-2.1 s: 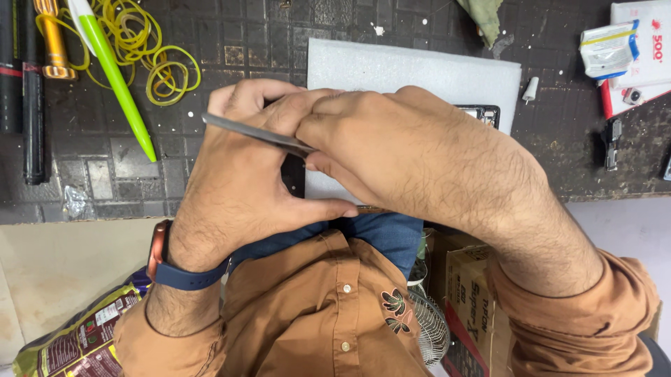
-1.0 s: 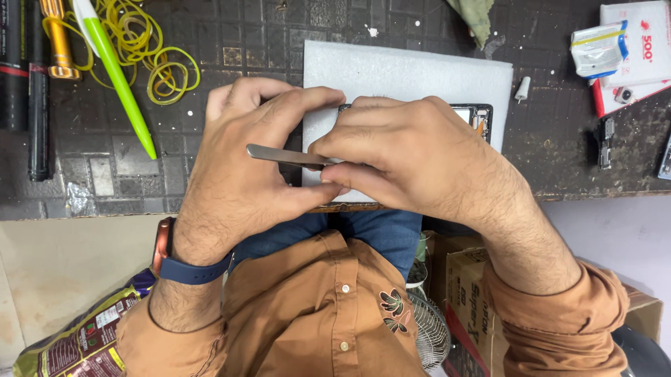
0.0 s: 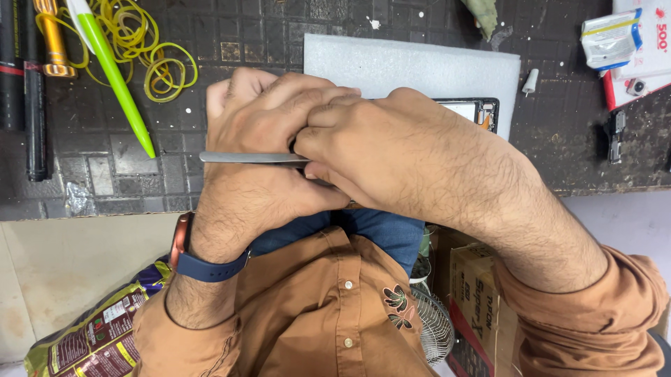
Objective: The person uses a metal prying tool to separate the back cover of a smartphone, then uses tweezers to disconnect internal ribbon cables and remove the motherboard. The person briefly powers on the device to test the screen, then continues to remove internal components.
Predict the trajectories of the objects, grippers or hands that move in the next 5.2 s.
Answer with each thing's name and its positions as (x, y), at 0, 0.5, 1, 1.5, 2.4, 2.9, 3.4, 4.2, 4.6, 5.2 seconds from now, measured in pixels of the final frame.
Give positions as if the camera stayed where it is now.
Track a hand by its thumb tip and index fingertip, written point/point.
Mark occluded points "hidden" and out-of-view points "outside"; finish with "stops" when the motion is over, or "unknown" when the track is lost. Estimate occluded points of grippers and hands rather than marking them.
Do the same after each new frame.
metal tweezers: (285, 159) (286, 154) (286, 150) (281, 136) (317, 114) (289, 171) (289, 187) (381, 48) (429, 27) (385, 44)
opened smartphone: (467, 112) (464, 112) (466, 112) (477, 112) (397, 172) (478, 111) (453, 121) (410, 149) (412, 149) (404, 155)
left hand: (357, 185)/(355, 101) (352, 182)/(345, 98) (353, 191)/(346, 99) (341, 188)/(337, 105) (351, 191)/(336, 106) (345, 195)/(334, 105) (366, 196)/(343, 105) (353, 189)/(345, 106) (361, 191)/(338, 63) (361, 190)/(330, 78)
right hand: (318, 175)/(334, 153) (317, 173)/(330, 148) (320, 173)/(325, 147) (310, 166)/(317, 140) (332, 145)/(333, 110) (341, 160)/(320, 142) (334, 170)/(319, 146) (362, 92)/(369, 71) (379, 78)/(383, 63) (358, 98)/(358, 81)

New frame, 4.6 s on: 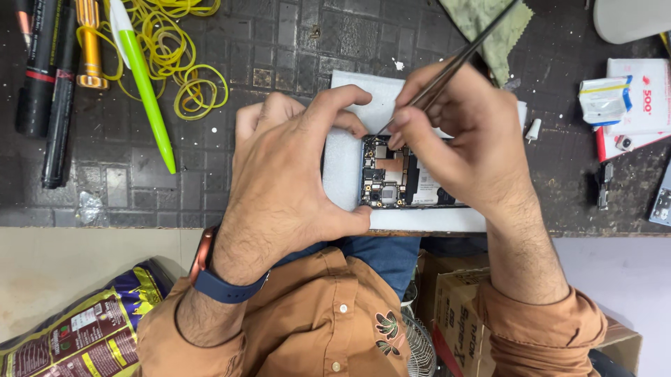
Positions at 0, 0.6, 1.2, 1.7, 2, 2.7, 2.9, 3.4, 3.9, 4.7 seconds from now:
metal tweezers: (449, 71) (407, 82) (382, 102) (327, 95) (315, 101) (374, 86) (375, 83) (373, 84) (322, 100) (308, 95)
opened smartphone: (428, 180) (420, 185) (420, 193) (432, 188) (433, 188) (424, 184) (423, 186) (423, 187) (429, 186) (429, 188)
left hand: (375, 215)/(365, 97) (375, 214)/(355, 110) (376, 212)/(355, 113) (378, 209)/(328, 98) (375, 209)/(329, 96) (366, 207)/(334, 114) (366, 206)/(331, 114) (366, 206)/(331, 116) (369, 204)/(329, 102) (376, 202)/(322, 94)
right hand: (399, 112)/(404, 99) (378, 129)/(380, 113) (367, 136)/(373, 121) (345, 136)/(361, 117) (338, 137)/(343, 112) (371, 118)/(376, 113) (369, 120)/(374, 112) (365, 130)/(374, 119) (344, 139)/(364, 123) (342, 132)/(349, 104)

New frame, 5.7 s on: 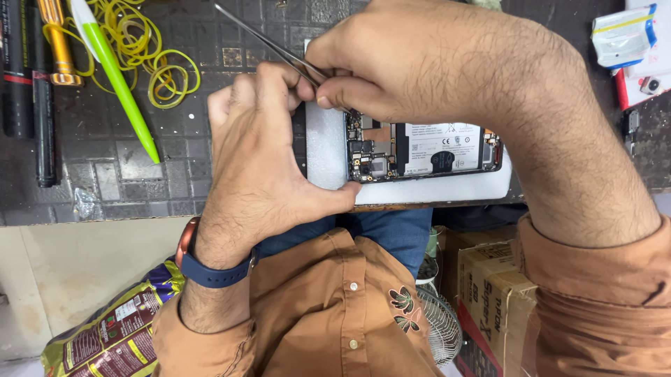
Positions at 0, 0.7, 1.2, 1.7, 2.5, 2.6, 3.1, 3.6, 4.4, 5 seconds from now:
metal tweezers: (288, 58) (299, 51) (332, 59) (403, 121) (505, 211) (498, 214) (556, 198) (484, 216) (501, 114) (509, 144)
opened smartphone: (426, 145) (426, 145) (424, 137) (423, 135) (428, 138) (426, 142) (418, 149) (416, 147) (427, 127) (436, 123)
phone motherboard: (370, 143) (370, 143) (370, 143) (370, 143) (370, 143) (370, 143) (370, 143) (370, 142) (371, 131) (373, 114)
left hand: (354, 187)/(304, 84) (353, 192)/(311, 84) (353, 181)/(313, 84) (353, 183)/(350, 96) (355, 178)/(351, 104) (356, 182)/(353, 105) (354, 184)/(350, 110) (356, 178)/(346, 107) (359, 175)/(353, 89) (374, 142)/(343, 84)
right hand: (325, 98)/(333, 88) (327, 94)/(342, 83) (332, 76)/(350, 74) unknown

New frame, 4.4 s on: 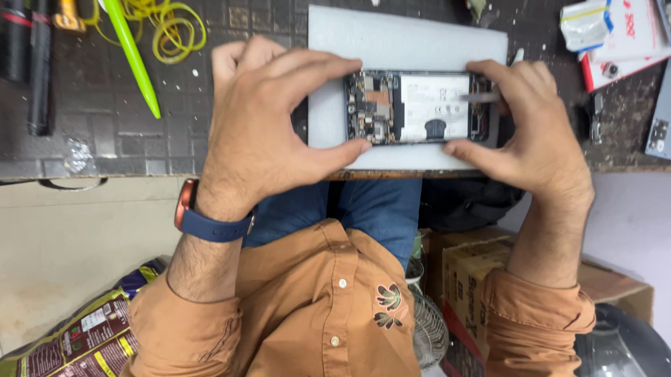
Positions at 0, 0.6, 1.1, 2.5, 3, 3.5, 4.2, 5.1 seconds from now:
metal tweezers: (482, 97) (490, 125) (506, 121) (520, 148) (512, 145) (500, 152) (509, 152) (518, 150)
opened smartphone: (419, 107) (428, 95) (429, 87) (414, 75) (417, 104) (416, 104) (415, 108) (431, 108)
phone motherboard: (372, 107) (373, 93) (378, 87) (375, 94) (375, 101) (378, 95) (381, 93) (385, 97)
left hand: (362, 149)/(356, 68) (375, 117)/(346, 66) (381, 104)/(348, 68) (385, 129)/(348, 54) (377, 146)/(353, 63) (383, 139)/(357, 55) (390, 129)/(369, 59) (385, 129)/(371, 81)
right hand: (447, 156)/(475, 65) (458, 137)/(480, 88) (461, 127)/(483, 90) (467, 163)/(480, 122) (465, 160)/(477, 117) (456, 158)/(469, 116) (459, 157)/(471, 125) (490, 136)/(484, 124)

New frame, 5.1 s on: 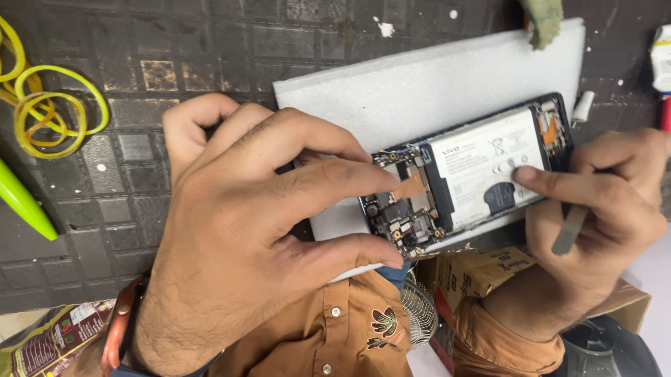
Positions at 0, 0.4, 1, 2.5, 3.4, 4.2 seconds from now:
metal tweezers: (574, 223) (581, 218) (551, 312) (528, 291) (539, 289) (543, 300)
left hand: (401, 271)/(385, 185) (406, 266)/(384, 182) (404, 287)/(386, 188) (400, 273)/(379, 181) (404, 277)/(372, 174) (389, 266)/(364, 166)
right hand: (538, 187)/(534, 175) (559, 204)/(548, 167) (520, 295)/(530, 304) (497, 265)/(512, 275) (479, 245)/(499, 259) (475, 254)/(504, 263)

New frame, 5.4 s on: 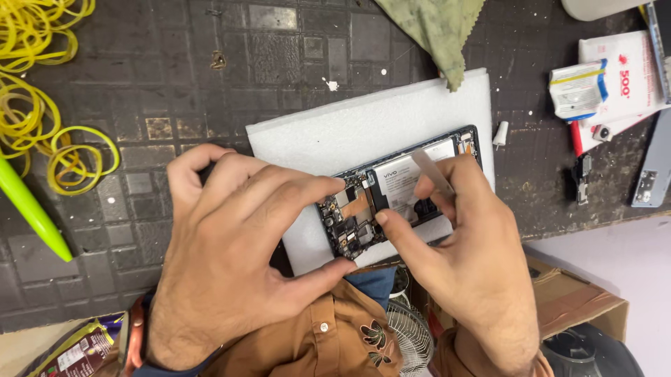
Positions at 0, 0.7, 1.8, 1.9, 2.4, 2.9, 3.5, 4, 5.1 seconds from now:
metal tweezers: (438, 178) (400, 175) (422, 133) (412, 138) (431, 132) (418, 112) (415, 120) (503, 169) (510, 180)
opened smartphone: (398, 188) (396, 182) (395, 183) (389, 181) (392, 182) (393, 176) (387, 179) (396, 178) (396, 178)
phone motherboard: (351, 215) (345, 217) (347, 218) (342, 217) (344, 220) (346, 215) (341, 219) (346, 218) (260, 197)
left hand: (349, 266)/(333, 185) (341, 266)/(331, 190) (338, 267)/(329, 194) (338, 268)/(327, 194) (340, 269)/(328, 194) (340, 268)/(328, 188) (338, 265)/(330, 194) (341, 267)/(330, 213) (262, 237)/(221, 192)
right hand: (386, 217)/(426, 192) (379, 204)/(407, 195) (377, 214)/(406, 184) (375, 213)/(401, 185) (382, 196)/(406, 175) (373, 192)/(402, 172) (387, 190)/(400, 173) (429, 201)/(440, 186) (461, 213)/(449, 207)

